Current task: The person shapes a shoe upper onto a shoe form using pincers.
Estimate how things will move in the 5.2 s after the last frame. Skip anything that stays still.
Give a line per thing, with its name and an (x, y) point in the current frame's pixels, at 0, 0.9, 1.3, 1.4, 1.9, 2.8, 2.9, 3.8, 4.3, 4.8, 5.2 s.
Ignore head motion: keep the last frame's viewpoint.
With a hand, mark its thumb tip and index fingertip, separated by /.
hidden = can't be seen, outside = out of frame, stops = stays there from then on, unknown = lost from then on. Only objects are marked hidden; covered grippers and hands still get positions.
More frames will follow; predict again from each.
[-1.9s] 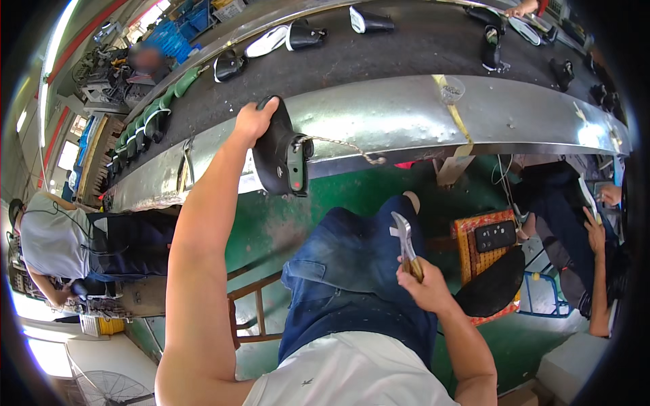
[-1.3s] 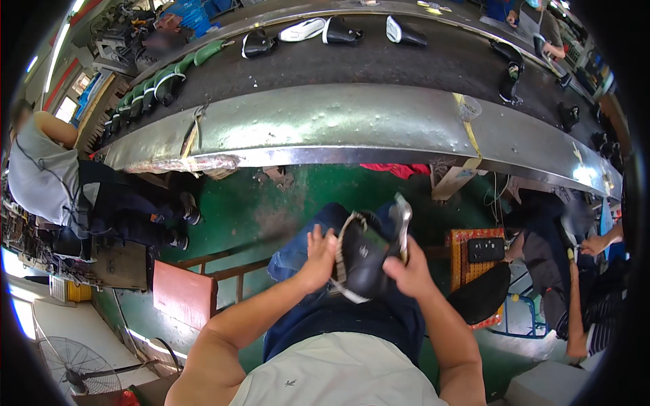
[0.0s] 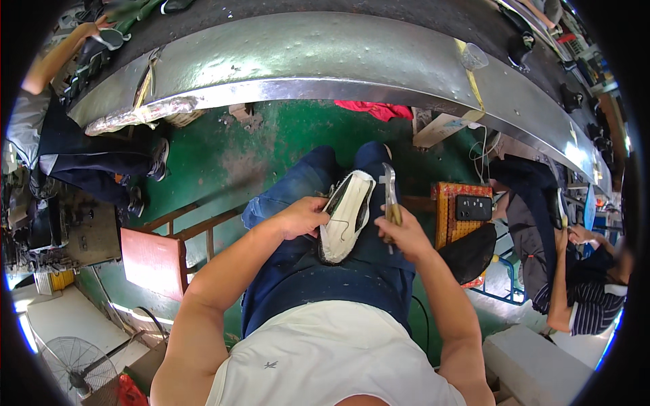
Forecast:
metal lasting pincers: (391, 203) (359, 249) (377, 235) (379, 233) (374, 220) (374, 243) (380, 244) (371, 208) (362, 253) (375, 262) (361, 268)
black shoe upper on green last: (344, 216) (353, 214) (360, 211) (360, 211) (362, 215) (355, 223) (357, 224) (353, 224) (353, 222) stops
left hand: (331, 219)/(341, 212) (345, 251)/(329, 203) (357, 254)/(332, 204) (359, 256)/(334, 203) (335, 202)/(336, 195) (352, 215)/(339, 202) (358, 218)/(335, 205) (355, 217)/(344, 200) (359, 218)/(356, 205) (357, 229)/(327, 206) (351, 229)/(331, 213)
right hand: (380, 223)/(382, 214) (382, 267)/(372, 247) (394, 259)/(389, 229) (395, 259)/(393, 237) (389, 239)/(400, 233) (371, 264)/(373, 260) (385, 264)/(379, 266) (379, 225)/(387, 230) (380, 270)/(378, 245) (380, 278)/(386, 273) (380, 281)/(384, 272)

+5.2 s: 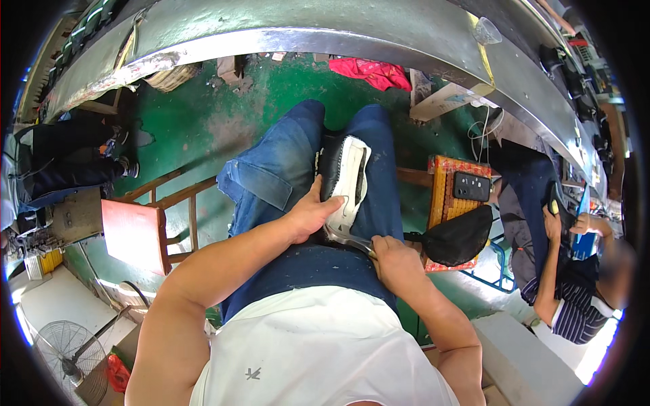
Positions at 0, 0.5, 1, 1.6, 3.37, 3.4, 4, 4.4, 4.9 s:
metal lasting pincers: (352, 242) (369, 234) (359, 204) (376, 209) (387, 217) (388, 216) (389, 204) stops
black shoe upper on green last: (343, 187) (344, 187) (345, 186) (345, 181) (362, 193) (364, 193) (361, 191) (356, 185) (359, 180)
left hand: (343, 198)/(321, 180) (341, 223)/(317, 182) (341, 223)/(317, 181) (341, 230)/(317, 176) (343, 165)/(349, 171) (344, 168)/(350, 172) (341, 176)/(349, 168) (345, 185)/(343, 165) (360, 202)/(347, 156)
right hand: (372, 256)/(376, 247) (385, 253)/(377, 254) (366, 227)/(372, 229) (379, 234)/(379, 235) (406, 243)/(404, 212) (408, 242)/(406, 210) (410, 227)/(406, 216) (412, 204)/(408, 191) (403, 213)/(396, 191)

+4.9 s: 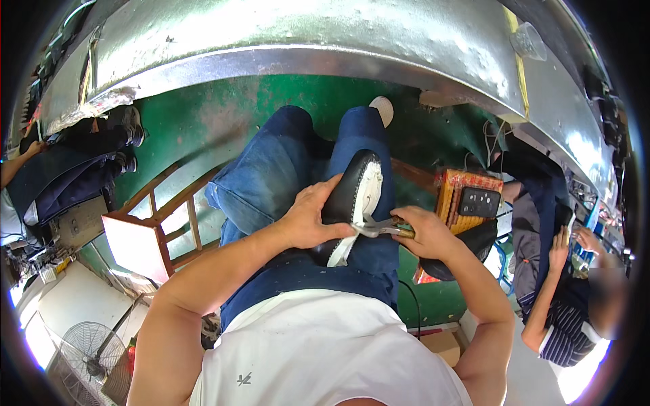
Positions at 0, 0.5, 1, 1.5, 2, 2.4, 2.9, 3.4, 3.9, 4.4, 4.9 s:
metal lasting pincers: (384, 228) (378, 223) (395, 230) (390, 196) (392, 245) (365, 260) (378, 253) (394, 237) (394, 229) (394, 231) (428, 157)
black shoe upper on green last: (351, 207) (354, 204) (357, 206) (357, 202) (352, 202) (355, 200) (360, 203) (344, 185) (345, 82) outside outside
left hand: (350, 233)/(339, 175) (349, 221)/(335, 173) (355, 219)/(370, 189) (355, 213)/(331, 168) (359, 219)/(342, 167) (359, 217)/(343, 165) (343, 243)/(330, 188) (344, 191)/(339, 168) (265, 82)/(356, 85) outside (334, 23)/outside
right hand: (398, 239)/(393, 216) (371, 246)/(373, 244) (399, 251)/(387, 250) (389, 222)/(388, 224) (390, 267)/(394, 266) (375, 277)/(384, 262) (385, 278)/(384, 273) (400, 245)/(382, 245) (401, 239)/(383, 240) (401, 238)/(384, 240) (427, 188)/(433, 182)

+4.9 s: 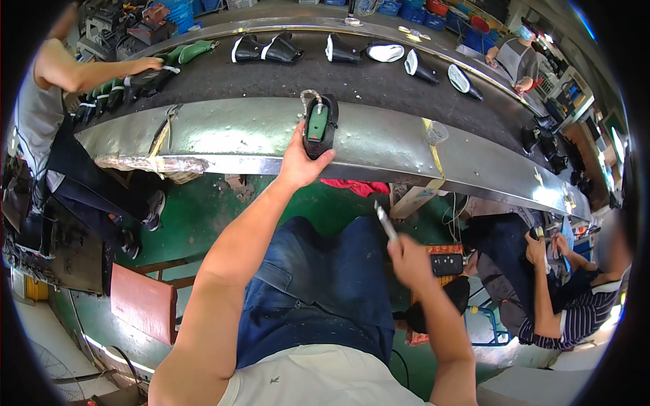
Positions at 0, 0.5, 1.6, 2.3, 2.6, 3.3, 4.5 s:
metal lasting pincers: (387, 225) (398, 169) (398, 169) (408, 161) (401, 175) (390, 147) (382, 146)
black shoe upper on green last: (320, 125) (329, 253) (344, 256) (330, 107) (345, 94) (368, 88) (368, 88)
black shoe upper on green last: (281, 50) (281, 50) (281, 50) (281, 50) (281, 50) (281, 50) (324, 25)
left hand: (330, 152)/(304, 124) (301, 242)/(313, 237) (323, 239)/(336, 229) (337, 124)/(313, 104) (347, 98)/(331, 80) (307, 76)/(305, 69) (281, 65)/(285, 65)
right hand: (390, 244)/(395, 244) (352, 227)/(326, 225) (367, 245)/(346, 219) (383, 172)/(392, 142) (409, 186)/(403, 159) (390, 145)/(393, 133) (387, 145)/(393, 133)

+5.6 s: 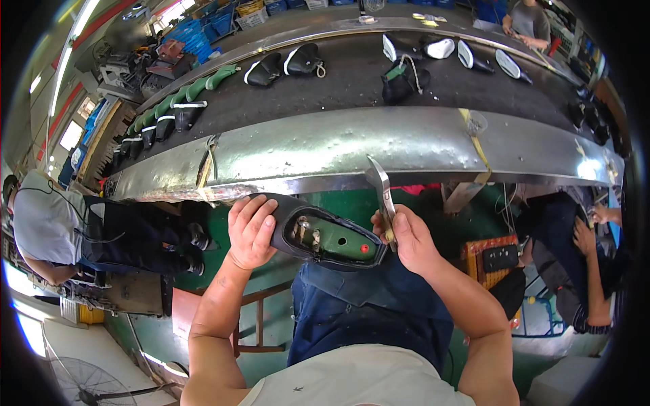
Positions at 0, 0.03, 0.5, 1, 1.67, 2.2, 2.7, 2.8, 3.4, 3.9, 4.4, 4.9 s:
metal lasting pincers: (384, 200) (383, 202) (403, 287) (380, 300) (423, 248) (401, 291) (416, 286) (414, 289) (381, 271) (451, 256) (442, 267) (405, 296)
black shoe upper on green last: (320, 233) (320, 237) (333, 253) (368, 282) (370, 289) (370, 294) (372, 291) (372, 292) (373, 294) (389, 275) (403, 287) (373, 286)
left hand: (279, 227)/(275, 212) (280, 229)/(276, 216) (293, 245)/(302, 236) (329, 279)/(349, 262) (332, 296)/(348, 273) (332, 298)/(350, 277) (335, 300)/(353, 276) (336, 301)/(353, 276) (337, 302)/(356, 277) (363, 304)/(363, 264) (420, 273)/(408, 240) (368, 274)/(367, 244)
right hand: (394, 217)/(380, 216) (391, 223)/(378, 222) (429, 298)/(421, 279) (402, 287)/(396, 275) (420, 268)/(427, 266) (424, 303)/(428, 298) (426, 301)/(427, 296) (429, 302)/(429, 294) (394, 289)/(394, 275) (442, 256)/(441, 258) (430, 280)/(433, 272) (408, 318)/(402, 304)

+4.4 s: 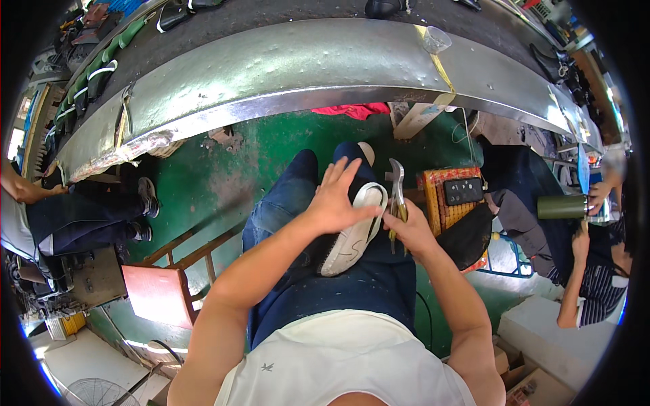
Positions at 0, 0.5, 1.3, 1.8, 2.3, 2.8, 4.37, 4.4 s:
metal lasting pincers: (396, 201) (353, 239) (333, 230) (316, 205) (342, 209) (388, 226) (358, 222) (360, 221)
black shoe upper on green last: (352, 228) (314, 233) (310, 235) (308, 233) (317, 228) (347, 226) (343, 220) (344, 220)
left hand: (371, 210)/(353, 171) (306, 218)/(300, 182) (298, 217)/(292, 187) (297, 218)/(289, 186) (307, 244)/(285, 212) (337, 252)/(324, 212) (324, 218)/(319, 209) (325, 220)/(319, 209)
right hand: (384, 218)/(386, 208) (362, 268)/(353, 251) (344, 249)/(347, 236) (330, 227)/(335, 222) (332, 231)/(338, 220) (385, 248)/(384, 244) (379, 241)/(378, 225) (379, 242)/(378, 225)

